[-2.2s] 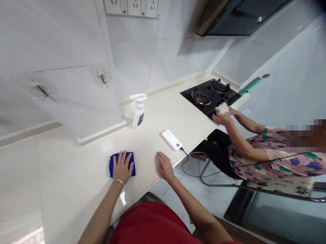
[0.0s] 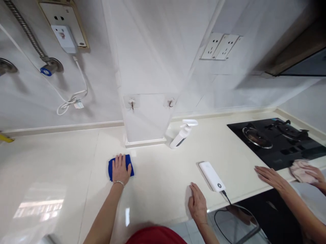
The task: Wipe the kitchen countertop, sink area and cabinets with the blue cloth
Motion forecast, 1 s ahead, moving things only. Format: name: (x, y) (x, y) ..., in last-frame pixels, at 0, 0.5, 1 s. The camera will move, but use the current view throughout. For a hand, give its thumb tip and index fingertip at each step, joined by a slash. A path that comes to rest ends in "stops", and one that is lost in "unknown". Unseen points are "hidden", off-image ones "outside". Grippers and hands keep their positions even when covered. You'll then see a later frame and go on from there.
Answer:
blue cloth: (121, 167) (114, 143) (117, 132)
left hand: (129, 164)/(124, 155) (120, 139)/(118, 134) (122, 129)/(123, 127)
right hand: (193, 196)/(190, 185) (185, 199)/(186, 183) (221, 175)/(227, 158)

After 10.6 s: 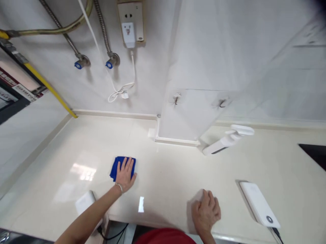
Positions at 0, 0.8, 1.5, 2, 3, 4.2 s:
blue cloth: (123, 169) (139, 197) (112, 157) (148, 156) (182, 173) (186, 179)
left hand: (134, 172)/(132, 160) (148, 205)/(153, 190) (125, 151)/(118, 146) (159, 158)/(156, 148) (192, 185)/(199, 177) (169, 150)/(165, 143)
right hand: (200, 201)/(204, 191) (200, 201)/(203, 190) (199, 201)/(202, 189) (199, 200)/(202, 187) (195, 192)/(202, 181) (179, 178)/(181, 166)

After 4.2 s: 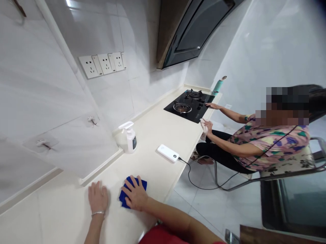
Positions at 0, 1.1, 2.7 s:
left hand: (102, 187)/(98, 182) (97, 190)/(88, 190) (96, 194)/(90, 193)
right hand: (124, 200)/(120, 188) (130, 146)/(135, 138) unknown

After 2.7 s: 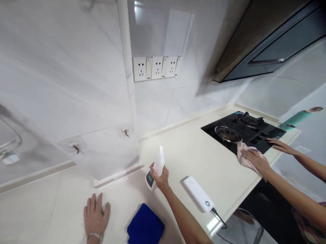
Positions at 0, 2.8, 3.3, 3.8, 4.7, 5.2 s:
left hand: (106, 203)/(101, 196) outside unknown

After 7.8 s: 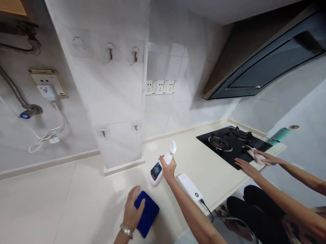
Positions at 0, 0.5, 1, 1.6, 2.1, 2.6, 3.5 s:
blue cloth: (146, 213) (146, 213) (146, 213) (146, 218) (116, 212) (103, 195) outside
white spray bottle: (161, 166) (160, 147) (158, 145) (155, 153) stops
right hand: (161, 156)/(163, 157) (157, 143)/(159, 144) (156, 146)/(162, 140) (142, 228)/(142, 208) (106, 226)/(109, 207) (93, 205)/(96, 190) outside

